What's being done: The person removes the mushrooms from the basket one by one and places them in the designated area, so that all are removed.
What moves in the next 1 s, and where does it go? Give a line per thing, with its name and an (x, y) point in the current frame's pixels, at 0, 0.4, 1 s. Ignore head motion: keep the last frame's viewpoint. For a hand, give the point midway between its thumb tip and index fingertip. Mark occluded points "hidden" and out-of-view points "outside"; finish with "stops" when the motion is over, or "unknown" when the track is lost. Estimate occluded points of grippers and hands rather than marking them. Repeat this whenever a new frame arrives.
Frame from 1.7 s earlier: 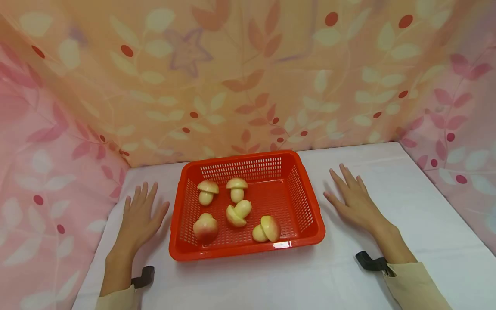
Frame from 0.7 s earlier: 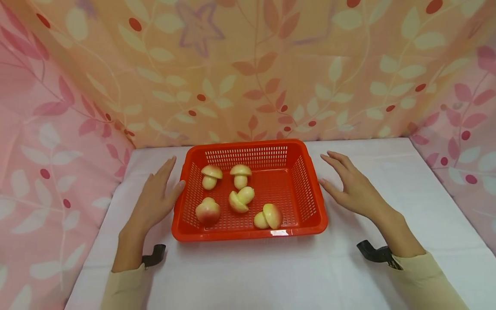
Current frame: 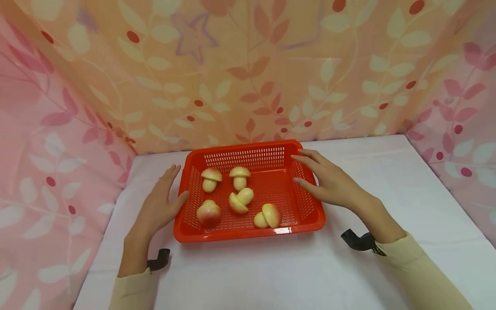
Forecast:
right hand: (294, 172) (285, 172) (260, 177)

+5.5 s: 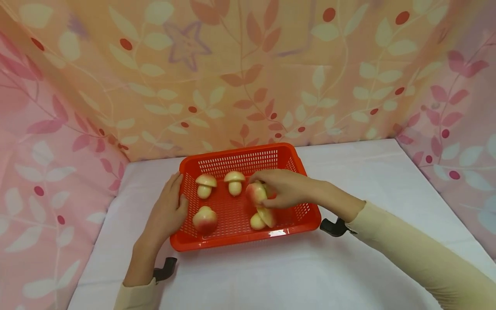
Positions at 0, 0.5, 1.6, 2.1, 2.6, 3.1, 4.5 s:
toy mushroom with a red-tinted cap: (257, 194) (260, 189) (265, 183) (276, 175) (286, 167) (299, 165) (321, 170)
right hand: (254, 196) (258, 192) (267, 183) (278, 174) (288, 166) (301, 164) (323, 169)

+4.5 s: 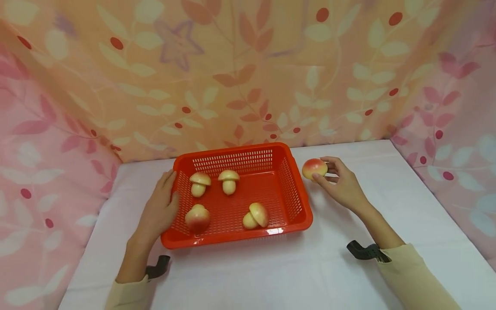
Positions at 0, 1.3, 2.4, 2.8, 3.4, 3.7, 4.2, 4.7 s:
toy mushroom with a red-tinted cap: (315, 170) (323, 178) (324, 181) stops
right hand: (317, 168) (324, 172) (325, 176) (324, 178) (324, 179) (326, 177) (326, 171) (312, 163)

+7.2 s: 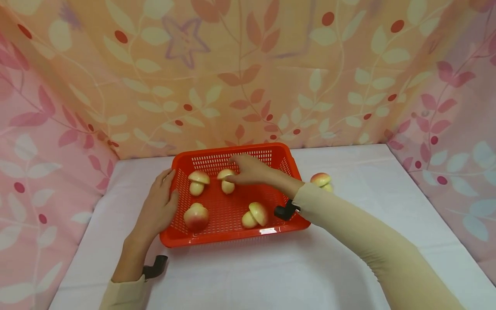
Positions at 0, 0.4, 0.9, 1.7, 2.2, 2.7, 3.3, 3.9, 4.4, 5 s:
toy mushroom with a red-tinted cap: (227, 181) (225, 180) (224, 180) (223, 180) (222, 180) (222, 180) (221, 181) (226, 177) (235, 176) (251, 174)
right hand: (226, 172) (224, 176) (222, 180) (221, 180) (219, 181) (219, 180) (220, 180) (225, 178) (235, 176) (251, 174)

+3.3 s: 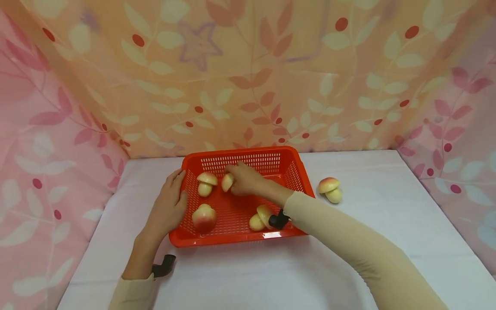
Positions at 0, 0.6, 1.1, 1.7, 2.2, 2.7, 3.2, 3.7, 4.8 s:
toy mushroom with a red-tinted cap: (229, 183) (235, 179) (244, 178) (260, 176) (267, 179) (270, 180) (272, 179) (274, 177) (295, 175)
right hand: (228, 182) (234, 179) (243, 178) (260, 176) (267, 178) (268, 180) (270, 179) (273, 178) (294, 175)

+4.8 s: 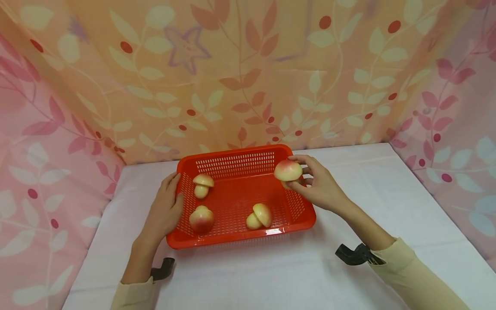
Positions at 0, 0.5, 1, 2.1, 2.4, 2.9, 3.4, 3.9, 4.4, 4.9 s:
toy mushroom with a red-tinted cap: (288, 172) (296, 171) (306, 171) (324, 175) (327, 175) (332, 175) (337, 175) (344, 174) (346, 177) (347, 177)
right hand: (287, 172) (295, 171) (305, 171) (325, 176) (329, 176) (334, 175) (339, 175) (346, 174) (348, 176) (349, 176)

